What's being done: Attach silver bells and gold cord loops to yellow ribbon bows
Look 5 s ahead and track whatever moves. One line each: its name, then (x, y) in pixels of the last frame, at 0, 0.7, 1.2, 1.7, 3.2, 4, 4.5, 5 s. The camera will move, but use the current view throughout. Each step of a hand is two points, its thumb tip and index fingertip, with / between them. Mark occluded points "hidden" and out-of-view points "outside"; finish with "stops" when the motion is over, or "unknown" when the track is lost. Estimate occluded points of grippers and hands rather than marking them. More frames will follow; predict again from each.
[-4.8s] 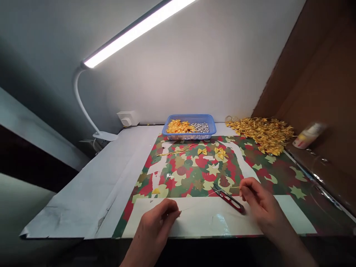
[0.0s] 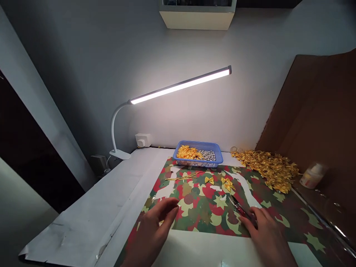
yellow ribbon bow: (209, 179) (212, 176) (227, 201) (210, 214) (218, 226) (215, 214) (211, 210) (208, 203)
left hand: (180, 206)/(181, 204) (215, 174)/(213, 169) (225, 198)/(222, 203) (211, 218)/(210, 215) (175, 179)/(173, 176) (216, 217)/(215, 218) (211, 214)/(210, 214) (208, 209)/(204, 209)

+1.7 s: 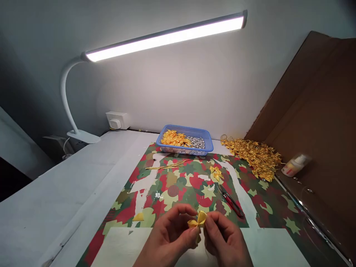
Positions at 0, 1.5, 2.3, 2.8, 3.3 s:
yellow ribbon bow: (198, 220) (205, 227) (205, 220) (200, 213) (196, 204)
left hand: (200, 224)/(197, 218) (156, 171)/(152, 168) (204, 221)/(202, 220) (198, 215)/(197, 215) (195, 211)/(190, 209)
right hand: (209, 216)/(204, 233) (214, 222)/(210, 234) (221, 218)/(217, 209) unknown

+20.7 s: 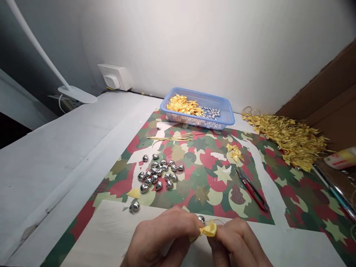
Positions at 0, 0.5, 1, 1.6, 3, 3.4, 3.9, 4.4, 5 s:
yellow ribbon bow: hidden hidden (207, 221) (203, 223) (204, 226) (198, 228) (197, 234) (194, 227) (192, 226)
thin gold cord loop: hidden hidden hidden (197, 204) hidden (198, 211) (200, 214) (201, 215) (200, 217)
silver jingle bell: hidden hidden hidden (198, 229) (196, 231) (199, 236) (200, 246) (196, 237) (194, 239)

